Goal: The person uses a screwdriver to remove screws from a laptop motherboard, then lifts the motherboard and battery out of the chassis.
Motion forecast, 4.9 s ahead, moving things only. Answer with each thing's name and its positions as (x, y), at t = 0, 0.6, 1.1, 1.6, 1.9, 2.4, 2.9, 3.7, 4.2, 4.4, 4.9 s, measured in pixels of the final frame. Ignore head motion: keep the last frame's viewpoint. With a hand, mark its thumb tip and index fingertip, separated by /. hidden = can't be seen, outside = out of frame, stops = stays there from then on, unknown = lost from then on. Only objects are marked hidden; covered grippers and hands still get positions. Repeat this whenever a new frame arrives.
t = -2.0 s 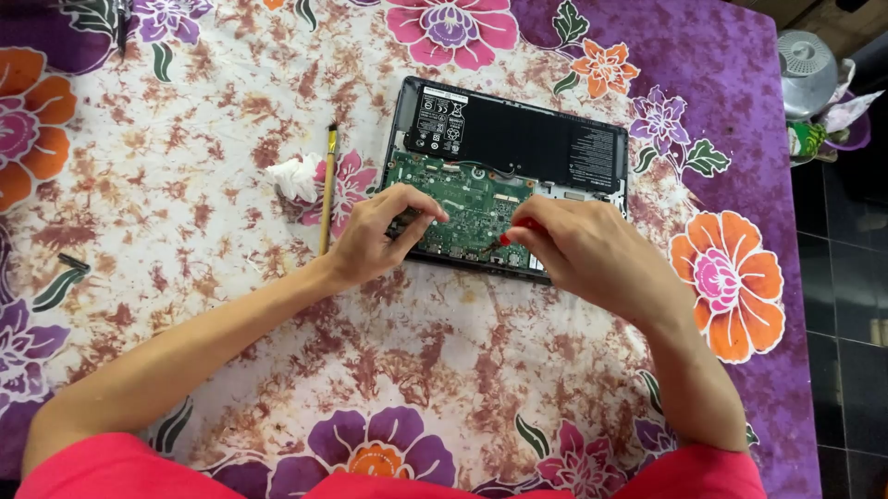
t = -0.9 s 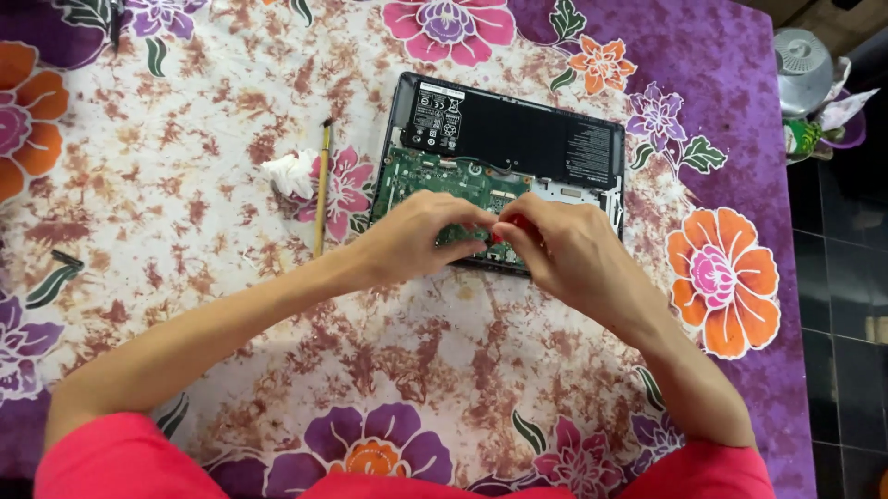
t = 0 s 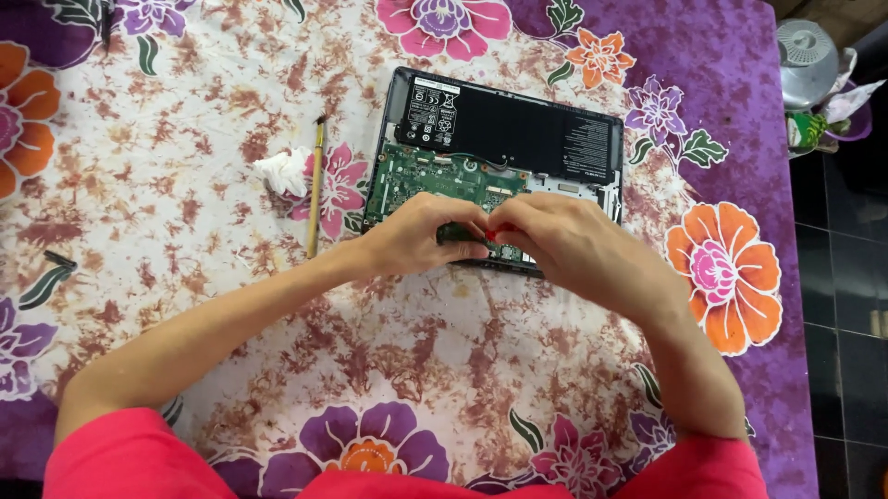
red-handled screwdriver: (494, 233) (491, 217) (499, 226) (501, 223) (500, 222) (498, 219) (505, 213) (498, 211) (497, 214) (496, 208) (496, 218)
left hand: (490, 252)/(494, 241) (498, 240)/(487, 223) (511, 242)/(500, 230) (506, 235)/(514, 223) (501, 237)/(509, 226) (503, 233)/(503, 231) (501, 237)/(501, 232) (501, 237)/(495, 229) (499, 232)/(495, 225) stops
right hand: (500, 233)/(494, 232) (488, 221)/(502, 220) (499, 224)/(514, 229) (505, 220)/(513, 219) (502, 219)/(515, 216) (502, 221)/(514, 229) (493, 230)/(513, 222) (494, 220)/(515, 220) (498, 219)/(507, 223) (489, 219)/(503, 211) (497, 222)/(505, 223)

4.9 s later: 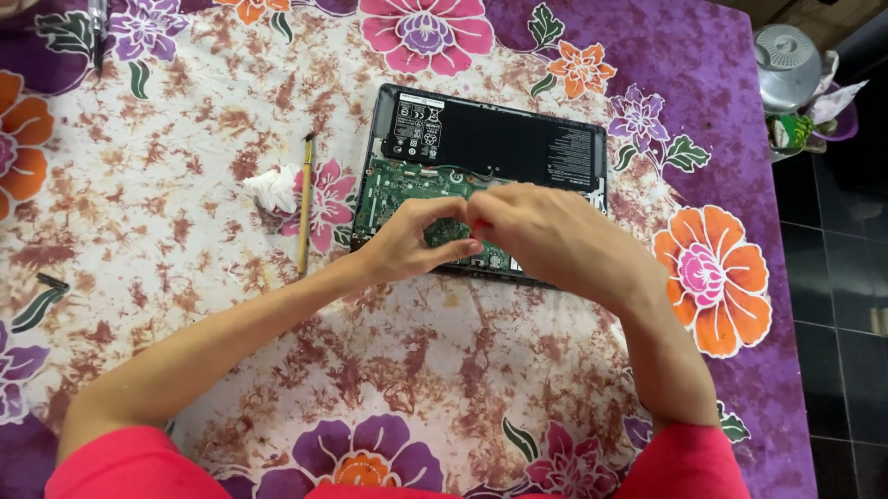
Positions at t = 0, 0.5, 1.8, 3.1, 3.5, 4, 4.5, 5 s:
red-handled screwdriver: (479, 229) (485, 232) (483, 233) (511, 201) (494, 211) (522, 211) stops
left hand: (483, 243)/(481, 233) (482, 235)/(486, 239) (481, 239)/(490, 236) (471, 221)/(471, 205) (473, 222)/(474, 199) (472, 220)/(480, 214) stops
right hand: (480, 232)/(488, 233) (487, 231)/(488, 234) (485, 232)/(499, 234) (519, 198)/(523, 192) (498, 205)/(509, 206) (522, 207)/(539, 212) stops

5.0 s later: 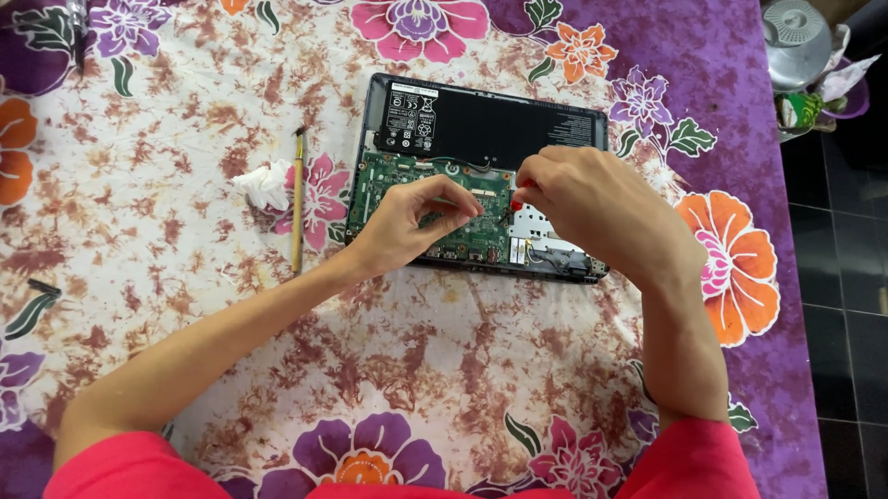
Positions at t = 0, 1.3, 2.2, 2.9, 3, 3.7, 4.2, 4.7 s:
red-handled screwdriver: (519, 201) (527, 193) (533, 191) (528, 193) (528, 194) (534, 186) stops
left hand: (469, 215)/(474, 214) (538, 206)/(524, 197) (524, 199)/(537, 194) (530, 214)/(528, 204) (530, 214)/(520, 203) (533, 208)/(533, 192) (531, 200)/(539, 195) (530, 202)/(538, 198)
right hand: (521, 195)/(537, 202) (527, 190)/(535, 199) (531, 197)/(539, 194) (519, 200)/(539, 206) (526, 199)/(535, 207) (530, 194)/(538, 193) (535, 195)/(543, 193) (540, 195)/(545, 197)

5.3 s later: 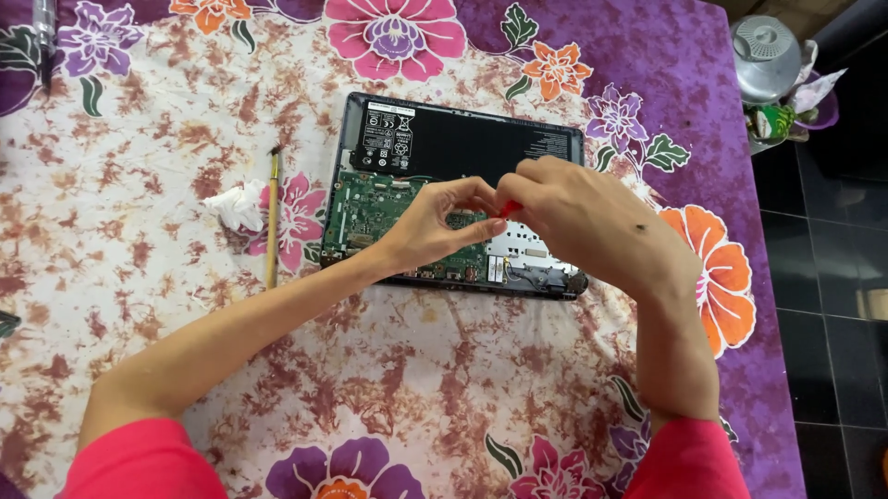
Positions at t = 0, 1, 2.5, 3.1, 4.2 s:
red-handled screwdriver: (509, 208) (539, 189) (533, 207) (528, 260) (527, 260)
left hand: (506, 227)/(509, 218) (488, 211)/(504, 193) (504, 223)/(504, 213) (513, 265)/(528, 259) (513, 276)/(528, 265)
right hand: (511, 218)/(522, 213) (549, 194)/(555, 185) (532, 204)/(551, 205) (527, 257)/(548, 258) (527, 251)/(562, 264)

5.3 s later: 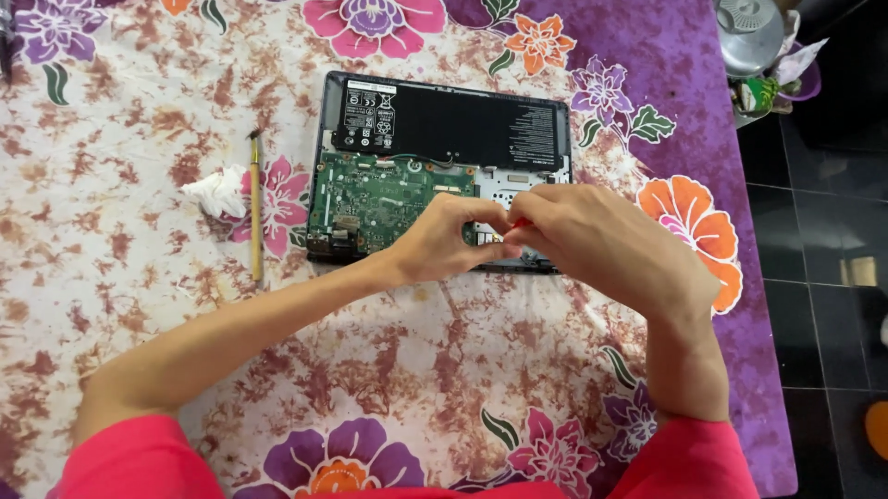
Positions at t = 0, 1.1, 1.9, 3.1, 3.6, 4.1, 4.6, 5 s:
red-handled screwdriver: (518, 226) (515, 238) (518, 223) (518, 228) (520, 227) (549, 192) (542, 187) (527, 198)
left hand: (522, 258)/(515, 246) (515, 252)/(526, 247) (512, 244)/(519, 233) (515, 252)/(514, 242) (515, 246)/(522, 231) (502, 218)/(508, 202) (498, 210)/(500, 209) (499, 209)/(510, 200)
right hand: (516, 228)/(546, 246) (558, 229)/(508, 238) (558, 227)/(536, 235) (527, 232)/(537, 243) (523, 225)/(540, 236) (570, 185)/(575, 182) (560, 182)/(568, 179) (540, 191)/(550, 182)

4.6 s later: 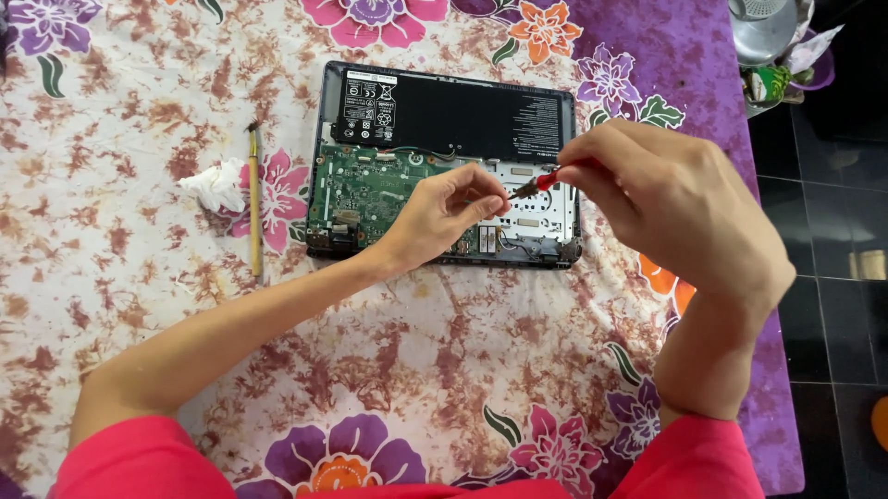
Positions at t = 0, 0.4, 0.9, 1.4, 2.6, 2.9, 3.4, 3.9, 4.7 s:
red-handled screwdriver: (545, 180) (530, 191) (530, 180) (518, 145) (385, 148) (388, 150) (390, 151) (394, 152) (304, 122)
small silver wireless card with wires: (488, 240) (488, 240) (488, 240) (488, 240) (487, 240) (494, 240) (520, 202) (500, 208) (500, 208)
left hand: (501, 203)/(502, 202) (501, 202)/(512, 193) (490, 185)/(509, 167) (484, 169)/(500, 148) (374, 174)/(377, 168) (373, 174)/(376, 171) (375, 176)/(377, 172) (376, 176)/(378, 172) (288, 156)/(282, 146)
right hand: (564, 175)/(572, 171) (543, 184)/(554, 175) (547, 170)/(558, 166) (528, 137)/(531, 133) (481, 259)/(486, 228) (490, 258)/(489, 224) (515, 215)/(521, 169) (512, 196)/(519, 164) (474, 159)/(468, 148)

